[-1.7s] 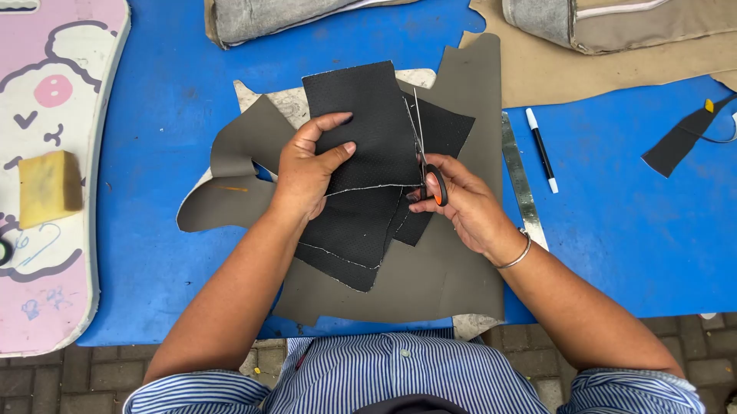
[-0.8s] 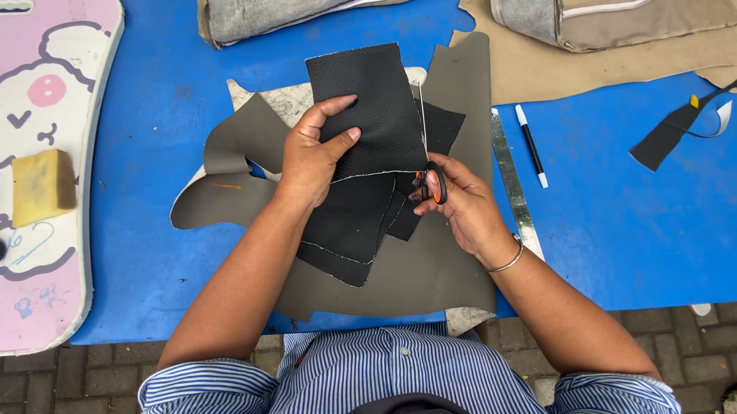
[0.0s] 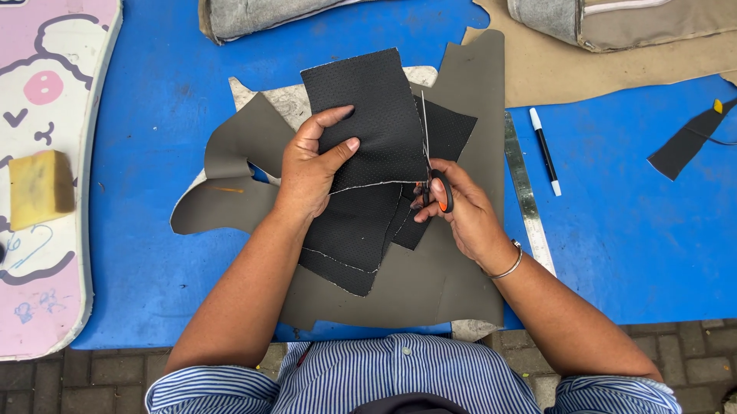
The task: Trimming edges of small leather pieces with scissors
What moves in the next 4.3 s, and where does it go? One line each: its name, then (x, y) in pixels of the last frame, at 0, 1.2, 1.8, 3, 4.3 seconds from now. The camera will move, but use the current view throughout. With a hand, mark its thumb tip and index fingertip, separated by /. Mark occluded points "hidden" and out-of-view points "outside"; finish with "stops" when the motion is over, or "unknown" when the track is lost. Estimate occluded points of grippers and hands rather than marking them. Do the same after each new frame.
black leather piece: (368, 120) (383, 142) (387, 146) (395, 158) (371, 134)
black and orange scissors: (430, 170) (437, 175) (440, 170) (447, 165) (432, 176)
left hand: (353, 139)/(343, 107) (367, 158)/(361, 125) (372, 161)/(365, 130) (380, 172)/(378, 138) (357, 150)/(347, 120)

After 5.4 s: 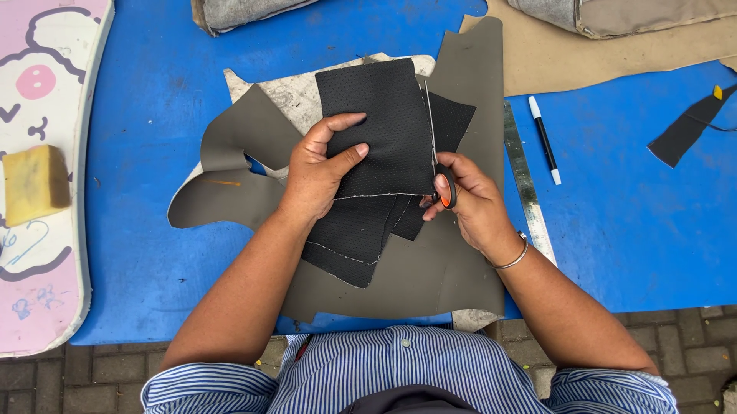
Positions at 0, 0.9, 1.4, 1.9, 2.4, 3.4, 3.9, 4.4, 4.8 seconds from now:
black leather piece: (378, 130) (388, 148) (402, 191) (408, 163) (385, 128) (372, 126) (372, 139) (380, 155) (382, 168)
black and orange scissors: (436, 166) (450, 152) (462, 141) (477, 128) (467, 196) (455, 191) (447, 190) (453, 181) (484, 149)
left hand: (364, 146)/(356, 113) (374, 161)/(371, 127) (359, 144)/(373, 124) (392, 183)/(392, 160) (359, 129)/(350, 122) (352, 120)/(341, 114) (353, 132)/(343, 125) (360, 143)/(353, 135) (368, 156)/(361, 145)
right hand: (437, 175)/(430, 158) (447, 165)/(443, 146) (449, 159)/(456, 134) (459, 140)/(476, 119) (469, 215)/(461, 187) (459, 208)/(448, 183) (444, 211)/(444, 185) (450, 199)/(451, 177) (478, 166)/(477, 137)

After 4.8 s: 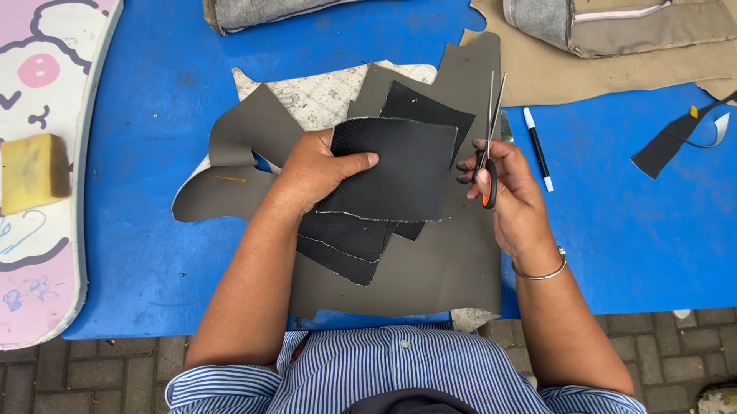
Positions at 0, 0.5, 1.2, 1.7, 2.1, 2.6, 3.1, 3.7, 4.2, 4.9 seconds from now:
black leather piece: (389, 169) (390, 162) (398, 145) (376, 126) (382, 132) (392, 138) (400, 150) (409, 159) (373, 192) (371, 201)
black and orange scissors: (487, 154) (452, 138) (462, 160) (440, 213) (440, 204) (450, 194) (454, 178) (464, 172) (480, 184) (448, 197)
left hand: (376, 157)/(369, 147) (345, 117)/(378, 131) (386, 139)/(381, 124) (359, 106)/(355, 106) (368, 112)/(364, 112) (376, 120)/(371, 116) (385, 129)/(379, 122) (396, 138)/(391, 130) (377, 172)/(375, 171) (379, 179)/(380, 178)
right hand: (481, 169)/(480, 143) (436, 158)/(447, 132) (443, 180)/(458, 151) (442, 232)/(430, 208) (441, 226)/(432, 199) (449, 211)/(442, 187) (451, 192)/(448, 173) (458, 185)/(455, 167) (487, 203)/(474, 179) (448, 215)/(441, 189)

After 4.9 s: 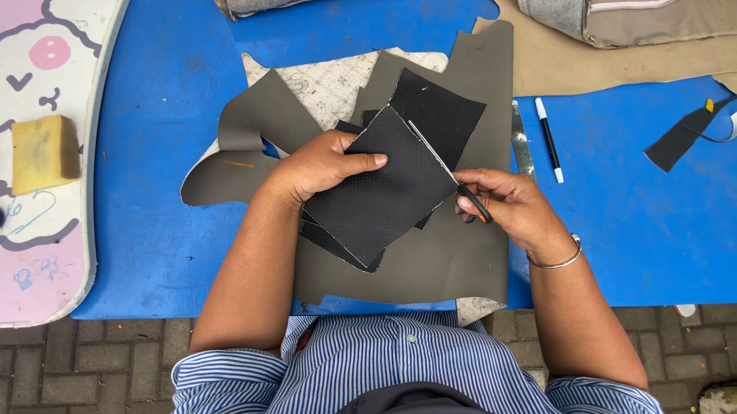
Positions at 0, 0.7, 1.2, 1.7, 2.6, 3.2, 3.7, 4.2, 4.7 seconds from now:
black leather piece: (380, 186) (384, 194) (381, 194) (362, 194) (377, 189) (380, 188) (378, 190) (379, 187) (409, 221)
black and orange scissors: (457, 184) (453, 170) (443, 166) (445, 165) (439, 176) (444, 171) (443, 176) (445, 174) (449, 160)
left hand: (389, 164)/(389, 163) (383, 154)/(391, 165) (388, 155)/(390, 175) (371, 148)/(375, 167) (389, 165)/(393, 159) (392, 166)/(398, 159) (389, 166)/(396, 158) (390, 166)/(395, 160) (425, 178)/(435, 187)
right hand: (457, 202)/(450, 176) (450, 181)/(441, 157) (444, 178)/(436, 155) (452, 183)/(438, 161) (437, 192)/(430, 167) (442, 184)/(433, 164) (441, 188)/(432, 165) (443, 189)/(437, 165) (433, 184)/(435, 153)

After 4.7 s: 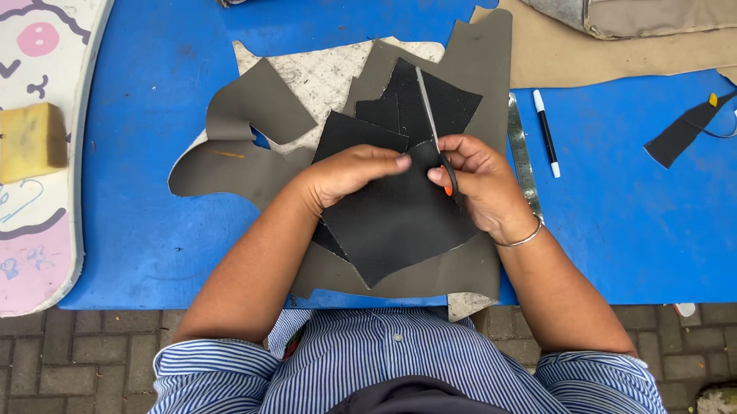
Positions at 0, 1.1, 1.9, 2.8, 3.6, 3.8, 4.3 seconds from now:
black leather piece: (398, 214) (358, 84) (349, 76) (381, 98) (384, 100) (382, 109) (368, 117)
black and orange scissors: (440, 152) (448, 130) (431, 148) (447, 146) (446, 142) (441, 148) (428, 151)
left hand: (414, 169)/(426, 179) (353, 96)/(332, 73) (337, 83)/(326, 67) (367, 98)/(361, 83) (378, 97)/(367, 84) (372, 109)/(362, 97) (364, 111)/(354, 104)
right hand: (423, 175)/(426, 144) (429, 151)/(444, 126) (433, 161)/(424, 143) (449, 157)/(442, 143) (447, 151)/(440, 140) (441, 158)/(436, 145) (431, 159)/(423, 148)

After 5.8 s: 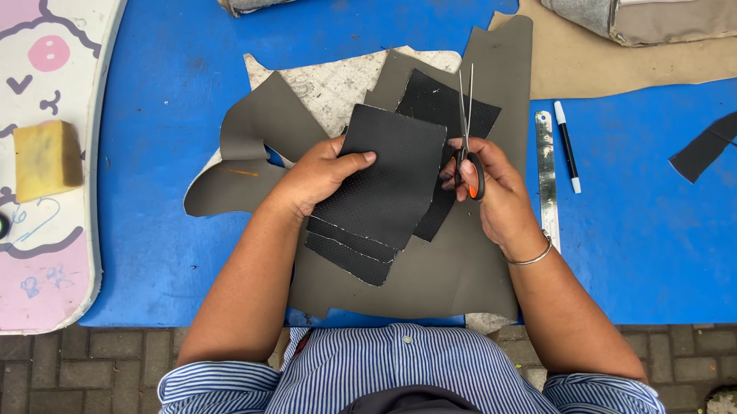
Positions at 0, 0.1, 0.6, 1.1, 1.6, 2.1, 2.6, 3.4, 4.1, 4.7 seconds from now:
black leather piece: (382, 176) (381, 186) (371, 203) (376, 208) (389, 225) (427, 142) (369, 114) (378, 136) (396, 151) (402, 160)
black and orange scissors: (465, 147) (462, 152) (463, 188) (455, 191) (437, 187) (488, 135) (456, 149) (449, 159) (452, 159) (460, 156)
left hand: (380, 160)/(382, 150) (377, 167)/(388, 157) (373, 175)/(384, 179) (380, 180)/(390, 187) (402, 197)/(407, 203) (425, 237)/(436, 165) (361, 120)/(352, 104) (367, 134)/(359, 115) (387, 149)/(378, 129) (390, 157)/(383, 135)
right hand: (465, 161)/(455, 142) (461, 168)/(454, 144) (467, 206)/(455, 180) (460, 210)/(450, 182) (425, 209)/(424, 171) (470, 145)/(478, 136) (446, 167)/(454, 144) (445, 171)/(441, 154) (439, 167)/(440, 145) (455, 168)/(454, 150)

